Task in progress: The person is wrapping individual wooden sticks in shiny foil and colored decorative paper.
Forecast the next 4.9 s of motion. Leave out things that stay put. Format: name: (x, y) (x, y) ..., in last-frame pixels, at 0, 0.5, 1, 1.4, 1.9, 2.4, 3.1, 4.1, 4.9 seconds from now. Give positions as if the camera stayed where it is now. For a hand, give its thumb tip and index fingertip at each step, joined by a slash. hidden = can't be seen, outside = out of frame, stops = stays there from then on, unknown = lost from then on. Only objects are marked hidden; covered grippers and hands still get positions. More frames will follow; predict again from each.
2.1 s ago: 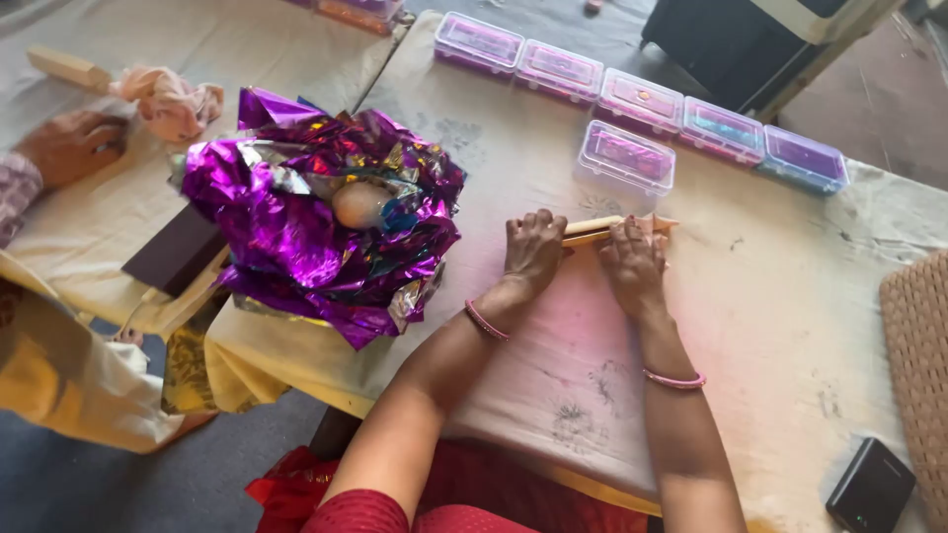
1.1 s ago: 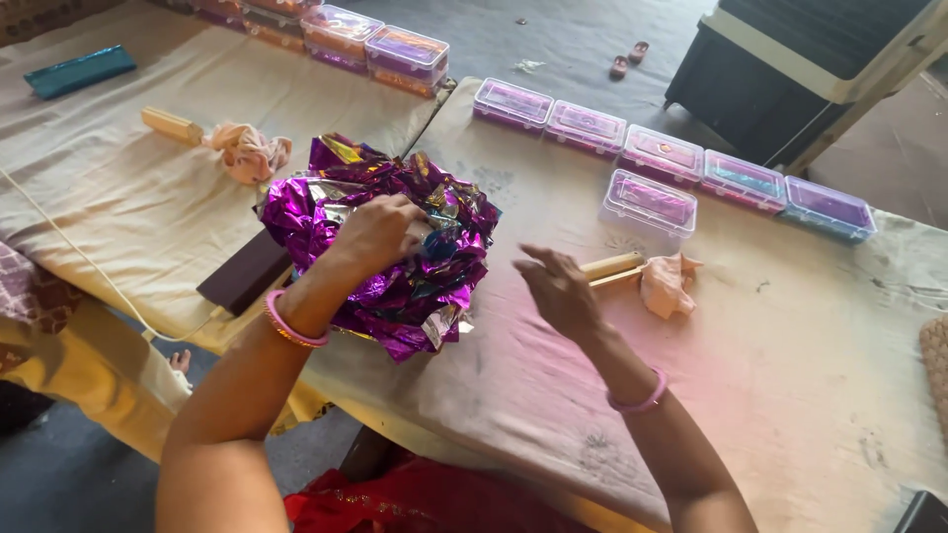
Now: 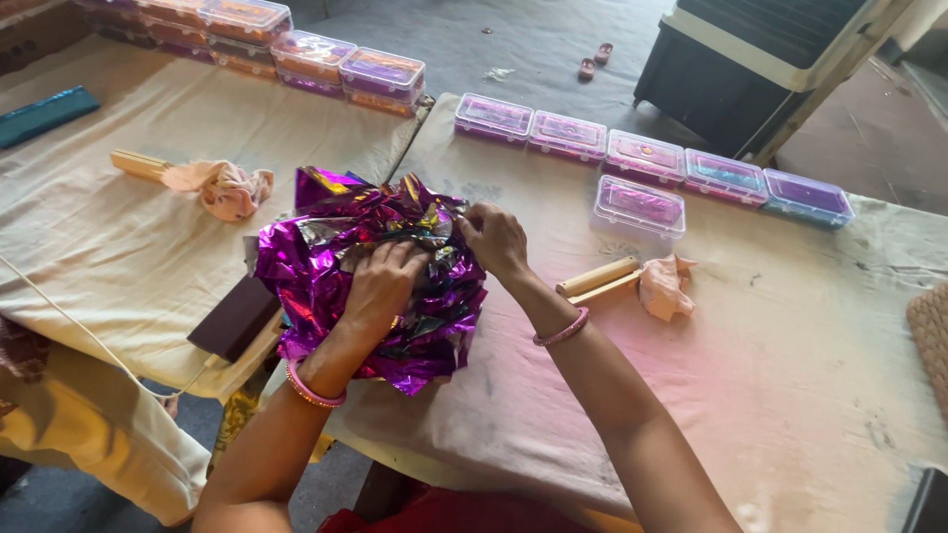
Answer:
pale wooden stick pair: (600, 280) (600, 280) (600, 280) (600, 280) hidden hidden (631, 283) (615, 319) (620, 326)
purple and silver foil sheet: (449, 225) (442, 221) (460, 216) (481, 212) (576, 293) (605, 327) (555, 277) (600, 292) (597, 290)
left hand: (408, 276)/(426, 252) (412, 272)/(429, 253) (412, 301)/(429, 256) (411, 280)/(430, 253) (529, 287)/(544, 265) (593, 306)/(599, 292) (575, 287)/(573, 287) (618, 340)/(621, 300) (606, 340)/(613, 319)
right hand: (460, 222)/(469, 224) (448, 223)/(456, 220) (464, 206)/(470, 207) (518, 189)/(512, 190) (617, 229)/(613, 233) (649, 279)/(646, 279) (639, 308)/(649, 283) (619, 336)/(619, 308) (650, 346)/(650, 335)

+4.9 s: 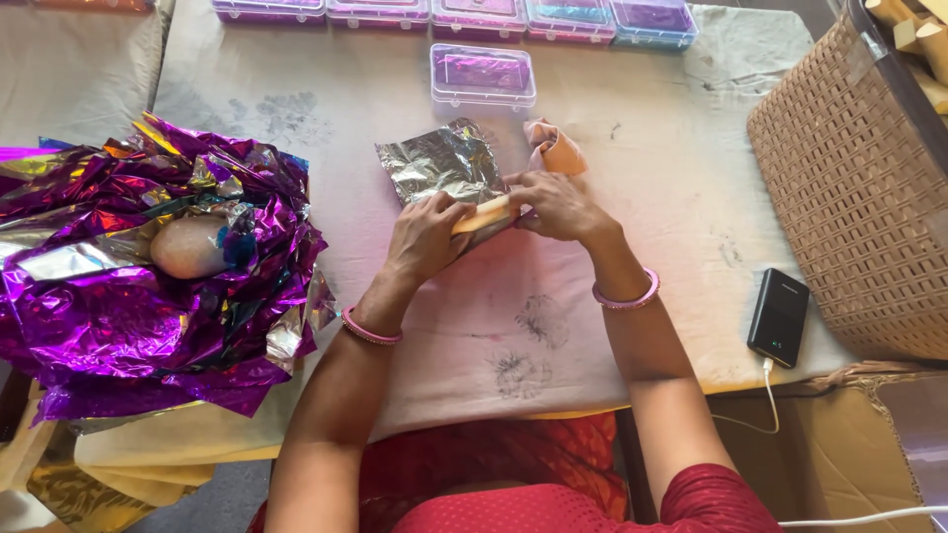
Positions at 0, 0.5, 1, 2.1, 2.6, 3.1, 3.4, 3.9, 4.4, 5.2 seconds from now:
pale wooden stick pair: (478, 216) (481, 217) (479, 208) (455, 224) (472, 222) (477, 226) (476, 238) (470, 236) (466, 229) (467, 223)
purple and silver foil sheet: (447, 184) (450, 179) (451, 174) (449, 184) (453, 183) (458, 188) stops
left hand: (470, 234)/(472, 210) (463, 244)/(468, 219) (460, 219)/(452, 205) (428, 202)/(419, 179) (476, 238)/(465, 217) (467, 247)/(461, 221) (460, 255)/(460, 229) (458, 250)/(458, 226) (463, 239)/(455, 222) (464, 231)/(460, 215)
right hand: (516, 227)/(513, 216) (515, 210)/(516, 202) (510, 189)/(511, 183) (482, 234)/(474, 207) (487, 232)/(477, 207) (504, 198)/(490, 197) (507, 194)/(490, 192) (485, 246)/(482, 228) (484, 234)/(478, 222) (484, 214)/(477, 211)

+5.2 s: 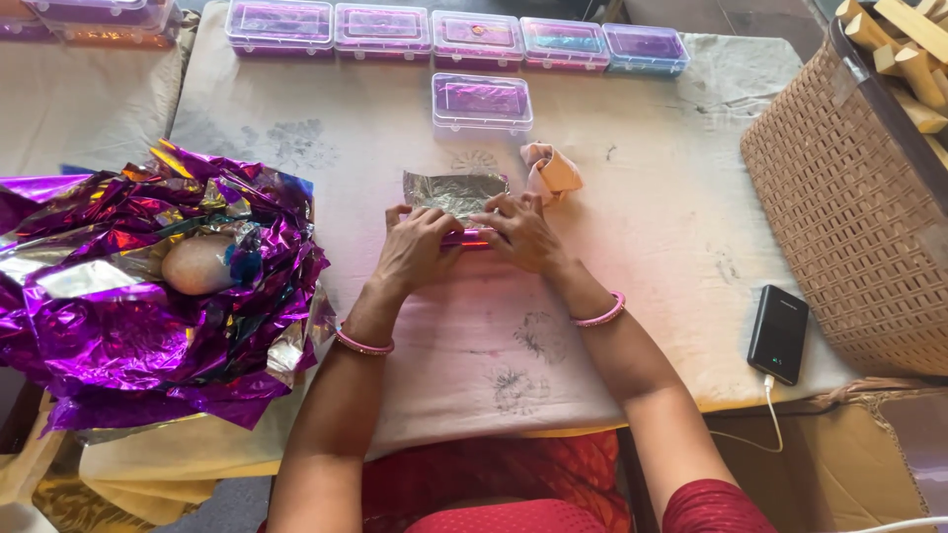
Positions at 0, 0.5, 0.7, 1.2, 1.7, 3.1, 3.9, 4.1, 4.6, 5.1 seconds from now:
pale wooden stick pair: (464, 238) (463, 244) (462, 243) (459, 238) (458, 232) (456, 216) (465, 225) stops
purple and silver foil sheet: (458, 207) (456, 219) (457, 221) (459, 222) (458, 228) (456, 216) (465, 225) (463, 226) (464, 228) (507, 214)
peach cloth rag: (551, 172) (551, 172) (551, 172) (551, 172) (551, 172) (551, 172) (551, 172) (551, 172) (551, 172) (452, 219)
left hand: (462, 246)/(458, 231) (457, 244)/(454, 237) (454, 240)/(450, 219) (456, 233)/(441, 230) (462, 246)/(449, 227) (458, 236)/(445, 207) (449, 233)/(445, 222) (449, 234)/(444, 221) (449, 226)/(443, 228) (447, 230)/(448, 221)
right hand: (481, 229)/(475, 227) (477, 255)/(471, 235) (477, 246)/(472, 233) (465, 250)/(465, 227) (473, 239)/(477, 224) (472, 236)/(464, 206) (484, 234)/(480, 190) (480, 238)/(476, 208) (496, 196)/(515, 168) (444, 239)/(455, 229)

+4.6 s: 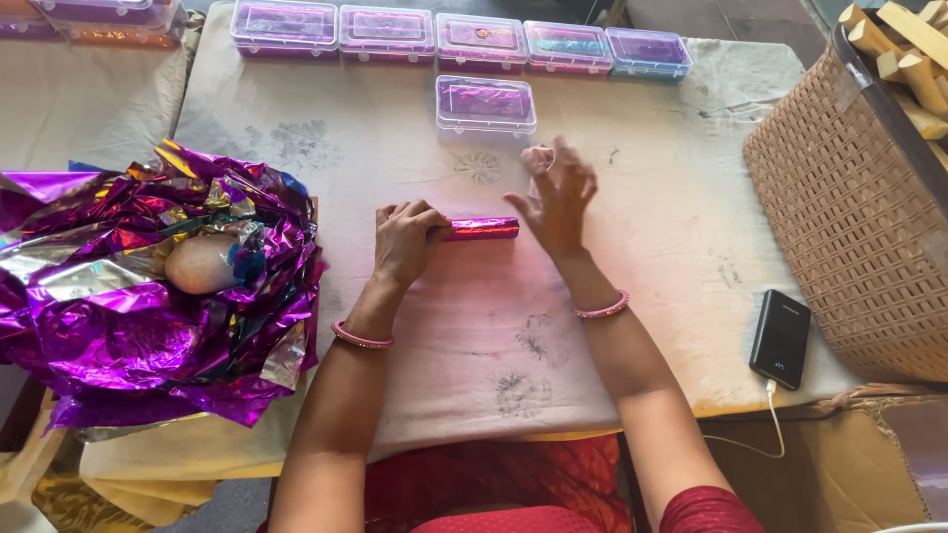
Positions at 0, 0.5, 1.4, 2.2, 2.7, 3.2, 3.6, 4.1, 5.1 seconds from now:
pale wooden stick pair: (467, 228) (467, 227) (467, 224) (468, 224) (471, 221) (476, 229) (494, 251) (468, 224) (470, 160)
purple and silver foil sheet: (467, 228) (510, 214) (467, 224) (468, 224) (471, 221) (476, 229) (494, 251) (468, 224) (470, 160)
peach cloth rag: (545, 166) (456, 219) (561, 150) (556, 159) stops
clear plastic lidded box: (486, 110) (486, 110) (486, 110) (486, 110) (486, 110) (484, 112) (464, 165) stops
left hand: (452, 227)/(446, 228) (450, 230)/(451, 222) (457, 227)/(450, 229) (461, 237)/(456, 224) (456, 233)/(454, 221) (455, 234)/(460, 225) (476, 251)/(476, 238) (461, 231)/(458, 212) (452, 231)/(445, 192)
right hand: (499, 196)/(518, 169) (447, 239)/(458, 229) (478, 228)/(483, 187) (492, 210)/(489, 198) (499, 154)/(498, 140) (478, 153)/(473, 126) (456, 212)/(451, 184) (483, 242)/(467, 215) (491, 177)/(486, 151)

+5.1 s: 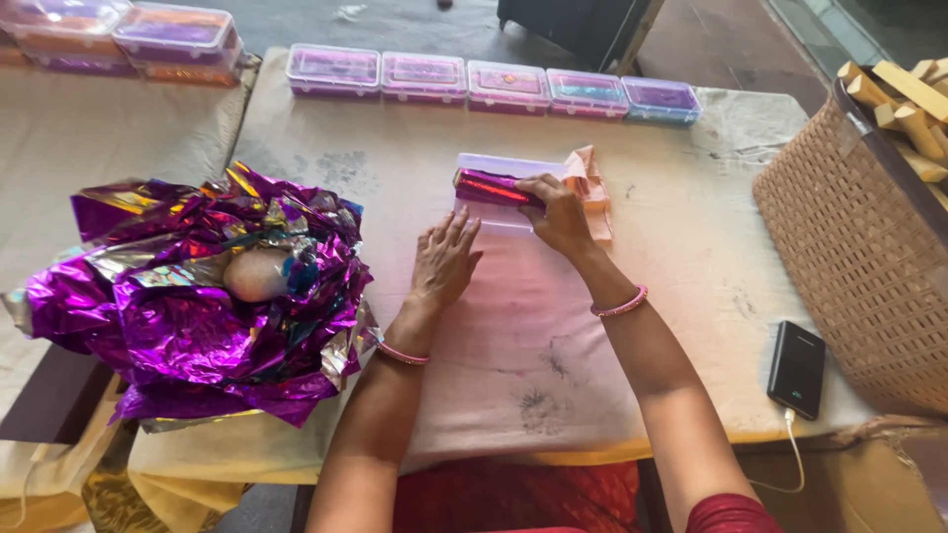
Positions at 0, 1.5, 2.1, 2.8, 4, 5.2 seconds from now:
pale wooden stick pair: (501, 190) (486, 202) (483, 200) hidden hidden hidden
purple and silver foil sheet: (501, 190) (486, 202) (483, 200) hidden hidden hidden
clear plastic lidded box: (507, 192) (494, 204) (493, 204) (486, 190) (496, 134) (496, 134)
left hand: (480, 255)/(475, 218) (470, 229)/(455, 233) (466, 228)/(454, 234) (470, 241)/(456, 228) (461, 233)/(447, 233) (473, 234)/(458, 234)
right hand: (520, 205)/(516, 181) (510, 218)/(497, 202) (508, 212)/(495, 202) (492, 231)/(481, 220) outside outside

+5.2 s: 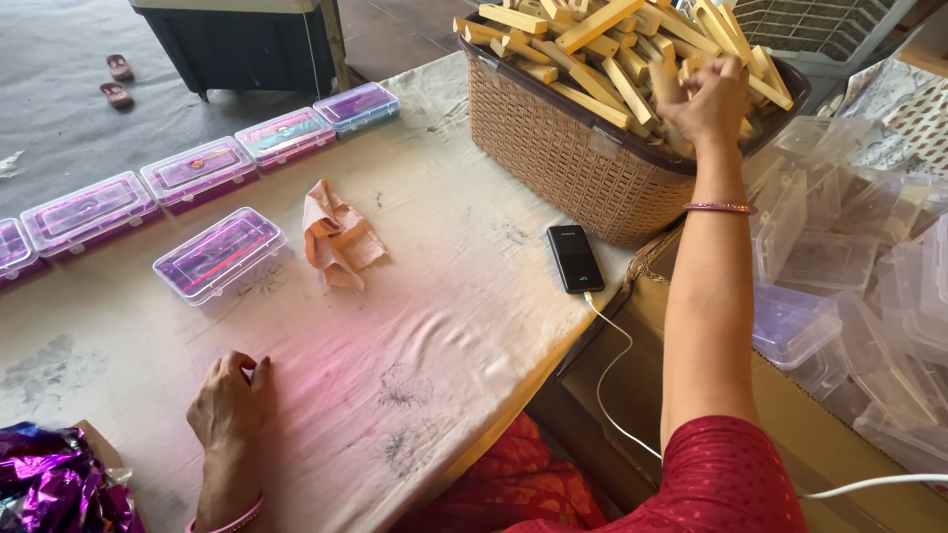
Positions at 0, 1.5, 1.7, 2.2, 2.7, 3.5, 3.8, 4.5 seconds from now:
peach cloth rag: (339, 235) (339, 235) (339, 235) (272, 321) (315, 280) (314, 286) (271, 314) (276, 338)
grooved wooden stick: hidden (280, 325) (276, 330) (267, 352) (269, 334) (269, 339) (266, 346) (242, 321)
left hand: (264, 359)/(250, 368) (291, 355)/(255, 320) (278, 354)/(260, 343) (268, 361)/(262, 345) (261, 351)/(253, 347) (269, 353)/(256, 331) (269, 355)/(247, 328) (243, 353)/(230, 345)
right hand: (660, 100)/(689, 88) (288, 278)/(276, 228) (307, 268)/(307, 241) (260, 349)/(253, 341) (279, 314)/(284, 303) (292, 317)/(284, 308) (270, 347)/(259, 339) (288, 378)/(267, 376)

